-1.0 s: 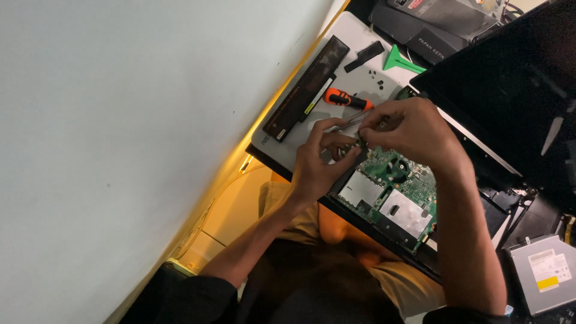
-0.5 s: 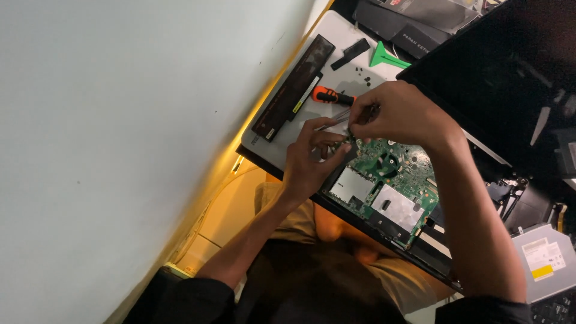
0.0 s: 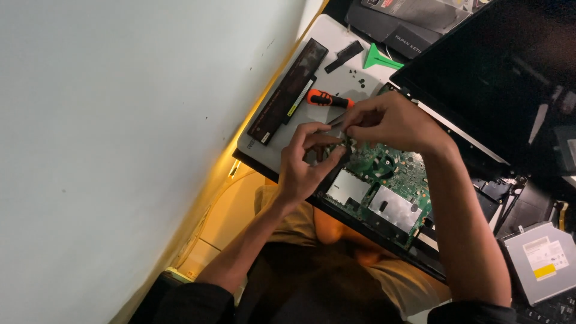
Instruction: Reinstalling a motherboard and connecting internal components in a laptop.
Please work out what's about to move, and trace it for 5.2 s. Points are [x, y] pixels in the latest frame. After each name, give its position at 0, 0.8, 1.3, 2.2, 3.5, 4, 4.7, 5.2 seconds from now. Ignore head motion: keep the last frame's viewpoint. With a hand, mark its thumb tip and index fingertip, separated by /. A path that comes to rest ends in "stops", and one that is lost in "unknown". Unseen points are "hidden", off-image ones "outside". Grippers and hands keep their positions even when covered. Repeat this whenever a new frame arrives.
orange and black screwdriver: [331, 100] [331, 100] [346, 85] [549, 271] [524, 217] [515, 211] [517, 213] [508, 214]
small circuit board with black cover: [339, 147] [328, 127] [327, 130] [484, 202] [494, 199] [489, 194] [482, 195] [480, 194]
left hand: [343, 149]/[330, 130] [327, 135]/[316, 113] [327, 134]/[319, 115] [484, 204]/[489, 184] [474, 198]/[486, 182] [472, 195]/[481, 184] [464, 197]/[487, 183] [461, 196]/[485, 181]
right hand: [352, 132]/[344, 128] [367, 116]/[365, 105] [357, 96]/[354, 78] [510, 254]/[521, 240] [506, 208]/[513, 199] [496, 203]/[502, 196] [502, 209]/[506, 194] [495, 217]/[501, 193]

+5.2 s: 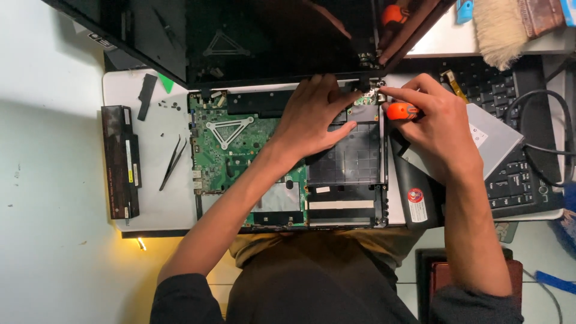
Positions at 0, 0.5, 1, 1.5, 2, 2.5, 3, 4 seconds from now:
orange and black screwdriver: [399, 111] [436, 75] [418, 63] [408, 67] [404, 72] [399, 75] [402, 85] [409, 79]
small circuit board with black cover: [364, 107] [366, 106] [358, 102] [356, 102] [356, 103] [351, 103] [353, 108] [371, 97]
left hand: [351, 121]/[359, 92] [355, 121]/[360, 92] [353, 116]/[352, 89] [353, 115]/[352, 88] [353, 116]/[351, 89] [346, 114]/[350, 89] [339, 100]/[353, 85] [394, 103]/[395, 85]
right hand: [397, 118]/[383, 91] [417, 92]/[419, 66] [410, 67]/[436, 39] [401, 76]/[421, 45] [393, 82]/[413, 51] [405, 73]/[420, 53] [408, 75]/[430, 71] [404, 69]/[442, 87]

